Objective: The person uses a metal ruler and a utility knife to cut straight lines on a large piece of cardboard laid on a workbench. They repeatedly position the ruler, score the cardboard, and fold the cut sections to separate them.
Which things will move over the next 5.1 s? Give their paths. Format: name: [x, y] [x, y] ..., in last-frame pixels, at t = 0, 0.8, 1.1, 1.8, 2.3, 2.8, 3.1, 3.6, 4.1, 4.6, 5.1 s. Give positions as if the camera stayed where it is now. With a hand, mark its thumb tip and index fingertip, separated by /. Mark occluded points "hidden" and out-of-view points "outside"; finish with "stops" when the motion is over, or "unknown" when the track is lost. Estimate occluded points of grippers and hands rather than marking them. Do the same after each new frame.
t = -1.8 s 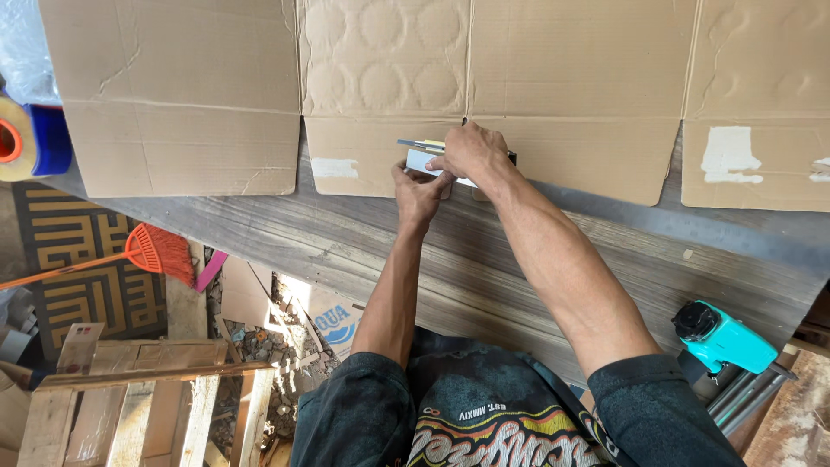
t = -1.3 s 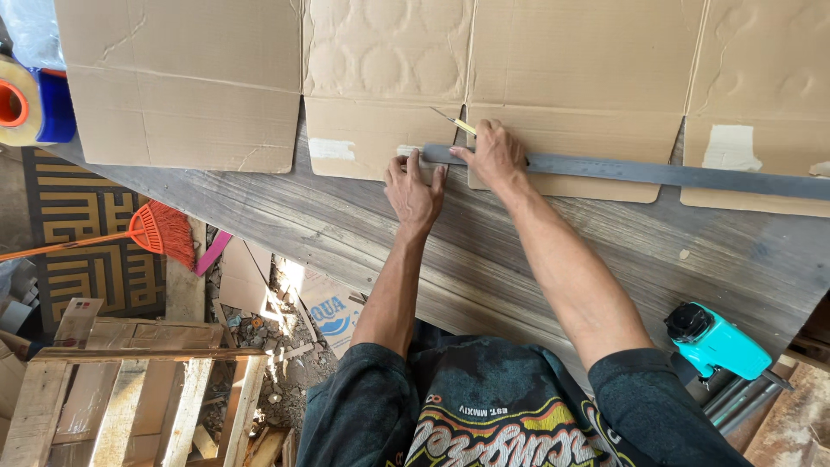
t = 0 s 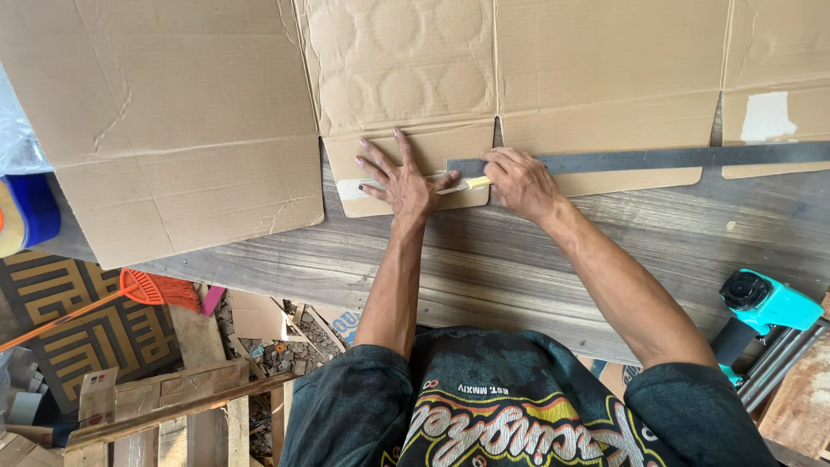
long metal ruler: [759, 154] [749, 139] [749, 139] [746, 137] [743, 137] [743, 136] [745, 138] [751, 139] [783, 143] [786, 137] [773, 135]
yellow utility knife: [484, 182] [486, 180] [487, 185] [485, 183] [486, 180] [484, 180] [485, 180] [483, 177] [602, 155] [796, 167] [787, 150]
left hand: [457, 178]/[396, 131] [454, 174]/[394, 128] [455, 173]/[394, 129] [446, 170]/[393, 127] [446, 169]/[383, 117] [446, 169]/[383, 115] [446, 170]/[383, 116] [446, 169]/[384, 116] [455, 170]/[440, 113] [669, 170]/[677, 144] [712, 153]/[720, 135]
right hand: [490, 178]/[492, 177] [493, 170]/[496, 173] [490, 172]/[496, 174] [488, 170]/[496, 175] [489, 168]/[497, 176] [491, 170]/[496, 175] [492, 170]/[496, 175] [490, 168]/[494, 173] [591, 167]/[599, 161] [784, 175]/[796, 160] [791, 147]/[787, 134]

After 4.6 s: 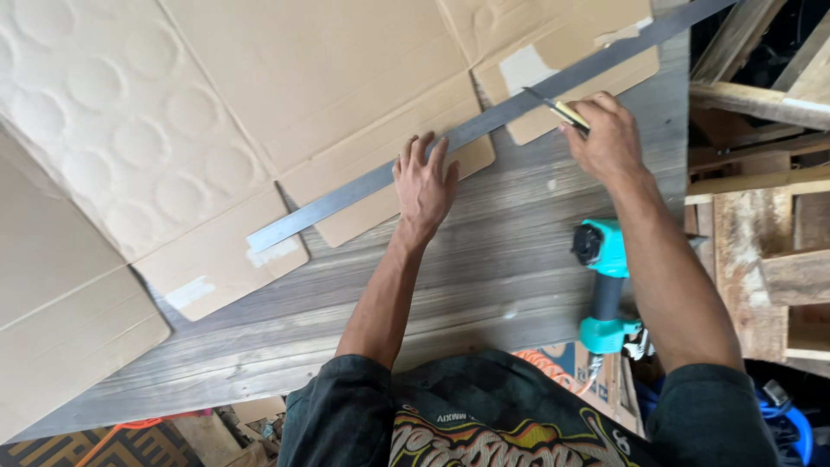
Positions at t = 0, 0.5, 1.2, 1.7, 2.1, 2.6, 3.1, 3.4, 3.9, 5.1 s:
yellow utility knife: [569, 114] [565, 97] [563, 92] [561, 86] [573, 89] [573, 97] [570, 100] [569, 101] [564, 109] [561, 106]
left hand: [455, 166]/[446, 141] [500, 128]/[496, 109] [497, 124]/[494, 103] [501, 119]/[497, 100] stops
right hand: [565, 126]/[565, 109] [567, 93]/[556, 83] [568, 84]/[561, 75] [563, 89]/[557, 73] [561, 86]/[560, 74] [560, 95]/[563, 71] [553, 85]/[554, 76] stops

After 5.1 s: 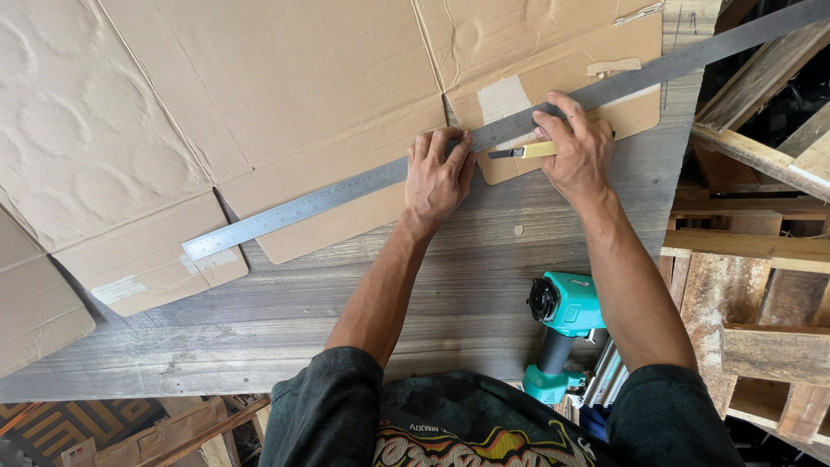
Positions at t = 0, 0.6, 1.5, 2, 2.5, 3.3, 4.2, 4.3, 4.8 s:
long metal ruler: [508, 127] [510, 124] [503, 128] [472, 152] [429, 164] [387, 173] [392, 170] [365, 181] [406, 160]
yellow utility knife: [541, 149] [540, 146] [530, 129] [299, 229] [226, 256] [227, 253] [200, 221] [193, 211] [212, 223]
left hand: [471, 152]/[470, 135] [470, 150]/[470, 133] [375, 187]/[370, 174] [206, 250]/[176, 249] [211, 247]/[183, 244] [211, 245]/[184, 247] [208, 245]/[187, 244] [220, 250]/[203, 244] [259, 262]/[219, 241]
right hand: [537, 125]/[534, 117] [537, 121]/[533, 116] [533, 128]/[529, 114] [300, 231]/[282, 224] [225, 250]/[212, 238] [216, 246]/[215, 239] [188, 236]/[204, 220] [190, 221]/[199, 215] [219, 230]/[219, 221]

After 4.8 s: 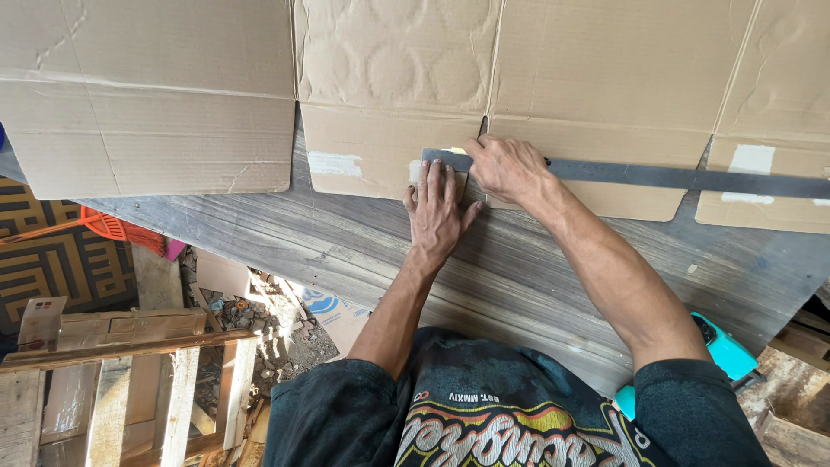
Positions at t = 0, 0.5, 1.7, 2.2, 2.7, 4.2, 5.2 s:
long metal ruler: [739, 183] [740, 185] [747, 184] [750, 187] [751, 188] [764, 192] [764, 194]
yellow utility knife: [472, 153] [465, 154] [504, 155] [518, 158] [556, 161] [509, 159] [559, 161]
left hand: [482, 205]/[450, 170] [489, 208]/[457, 168] [496, 219]/[459, 167] [499, 226]/[463, 165] [505, 231]/[471, 164] [539, 246]/[506, 168] [541, 241]/[504, 165]
right hand: [480, 162]/[474, 154] [471, 160]/[474, 156] [516, 159]/[513, 159] [530, 161]/[528, 163] [549, 174]/[563, 169] [510, 164]/[513, 165] [553, 164]/[562, 167]

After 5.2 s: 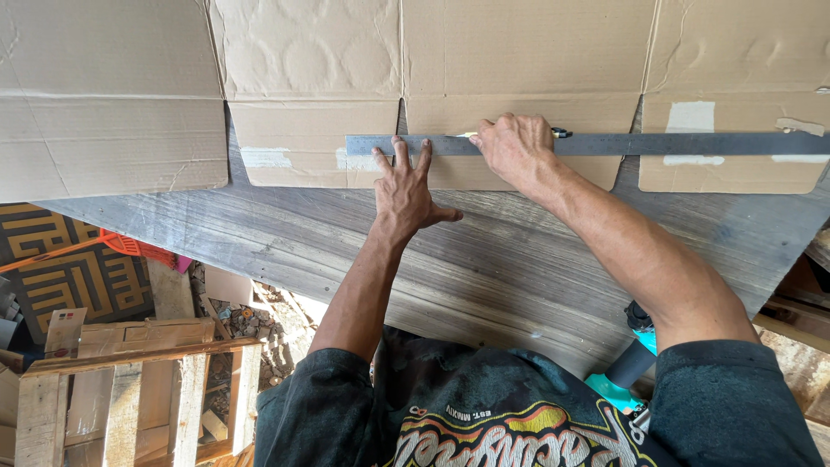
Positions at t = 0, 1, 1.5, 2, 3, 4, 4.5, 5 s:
yellow utility knife: [485, 135] [525, 135] [524, 134] [521, 137] [562, 134] [601, 134] [599, 136] [626, 136]
left hand: [466, 216]/[424, 143] [474, 215]/[438, 136] [525, 224]/[479, 136] [543, 224]/[501, 143] [539, 219]/[503, 142] [538, 215]/[510, 154] [591, 224]/[554, 145] [594, 229]/[577, 142]
right hand: [477, 139]/[491, 141] [518, 139]/[532, 140] [519, 138]/[530, 142] [516, 139]/[526, 141] [555, 136]/[565, 140] [595, 135]/[605, 141] [591, 136]/[597, 140] [621, 130]/[630, 145]

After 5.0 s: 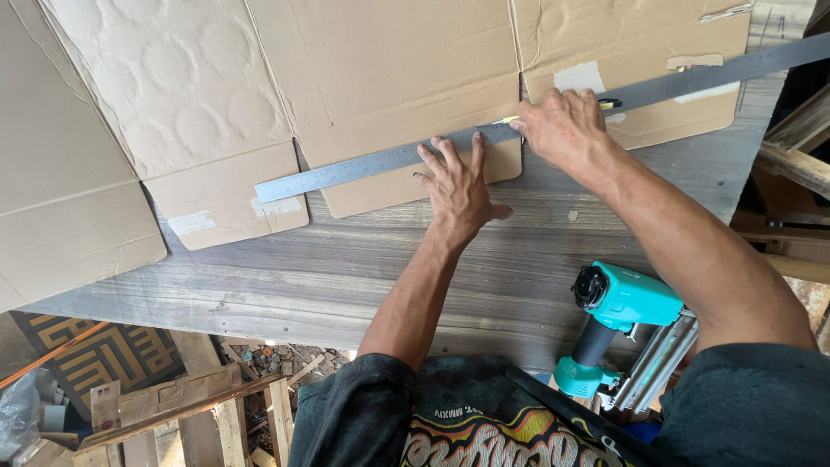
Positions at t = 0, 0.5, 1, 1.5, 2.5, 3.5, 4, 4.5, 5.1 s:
long metal ruler: [584, 108] [583, 106] [580, 106] [579, 107] [575, 109] [585, 117] [583, 169] [579, 190] [567, 188]
yellow utility knife: [523, 118] [542, 113] [554, 110] [569, 106] [594, 91] [627, 107] [590, 154] [545, 181] [597, 121]
left hand: [515, 218]/[475, 136] [511, 212]/[477, 133] [526, 215]/[511, 127] [539, 205]/[512, 130] [553, 201]/[533, 116] [546, 208]/[535, 147] [510, 217]/[499, 188] [470, 231]/[442, 199] [466, 225]/[440, 189]
right hand: [513, 114]/[531, 124] [538, 116]/[554, 118] [551, 116]/[570, 109] [563, 111]/[581, 107] [579, 97]/[601, 93] [605, 139]/[625, 83] [573, 193]/[601, 158] [530, 204]/[550, 189] [599, 126]/[597, 115]

